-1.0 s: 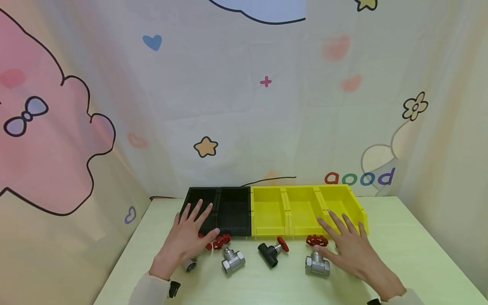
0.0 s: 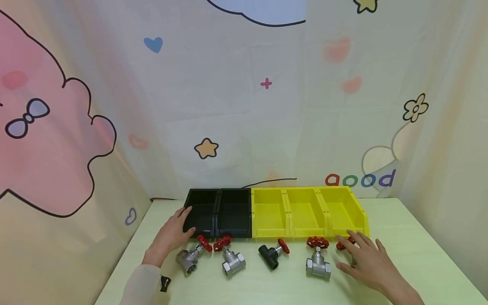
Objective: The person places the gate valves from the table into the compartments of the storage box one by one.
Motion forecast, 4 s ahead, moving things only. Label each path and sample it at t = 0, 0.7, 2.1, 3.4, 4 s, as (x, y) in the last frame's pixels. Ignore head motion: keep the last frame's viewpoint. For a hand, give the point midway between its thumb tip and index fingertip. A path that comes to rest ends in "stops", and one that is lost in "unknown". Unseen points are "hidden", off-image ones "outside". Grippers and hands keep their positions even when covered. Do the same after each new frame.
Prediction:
silver gate valve with red handwheel: (348, 249) (348, 249) (354, 259) (359, 252) (360, 235)
right hand: (332, 245) (340, 255) (349, 261) (353, 257) (352, 242)

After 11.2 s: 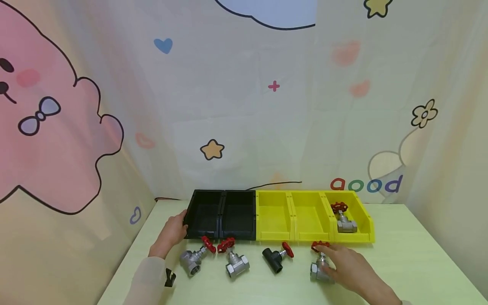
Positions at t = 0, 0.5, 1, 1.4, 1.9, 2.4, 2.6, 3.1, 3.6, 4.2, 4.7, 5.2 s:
silver gate valve with red handwheel: (322, 263) (322, 263) (322, 263) (322, 263) (322, 263) (323, 262) (325, 260) (327, 252) (325, 245) (323, 228) (318, 215) (313, 208)
right hand: (315, 253) (314, 261) (313, 266) (311, 265) (312, 265) (314, 264) (316, 263) (317, 258) (317, 252) (316, 235) (312, 222) (307, 214)

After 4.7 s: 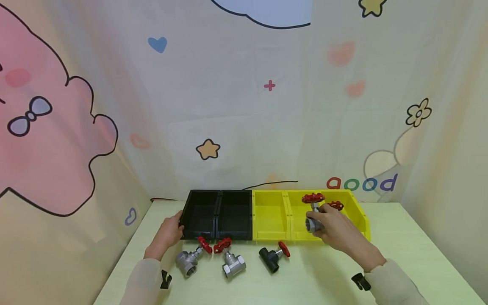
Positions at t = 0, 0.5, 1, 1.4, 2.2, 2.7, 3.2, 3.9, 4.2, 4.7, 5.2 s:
silver gate valve with red handwheel: (314, 214) (309, 207) (306, 207) (304, 210) (302, 214) stops
right hand: (308, 221) (303, 213) (300, 212) (298, 214) (296, 216) (297, 216) (298, 217) (298, 216) (299, 214) (298, 208) (298, 206)

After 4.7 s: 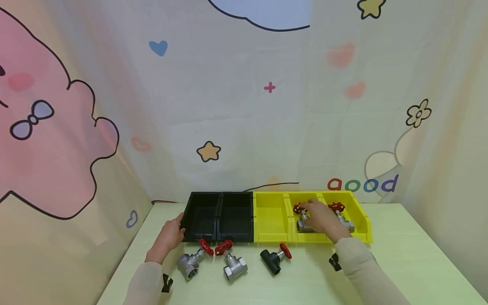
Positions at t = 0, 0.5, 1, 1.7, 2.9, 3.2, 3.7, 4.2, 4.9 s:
right hand: (300, 210) (299, 207) (292, 213) (280, 227) (265, 253) (264, 255) (264, 254) (265, 253) (268, 253)

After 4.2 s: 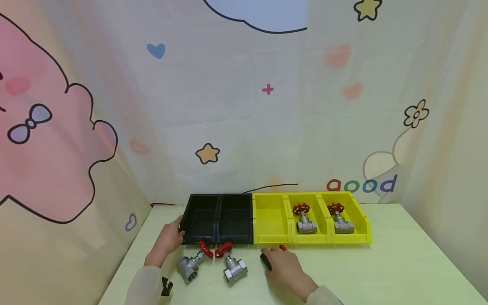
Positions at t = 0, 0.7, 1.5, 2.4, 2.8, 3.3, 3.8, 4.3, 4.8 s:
black gate valve with red handwheel: (273, 259) (274, 259) (273, 258) (272, 244) (273, 237) (274, 225) (273, 218) stops
right hand: (265, 255) (268, 255) (268, 256) (269, 245) (270, 239) (272, 228) (270, 220) stops

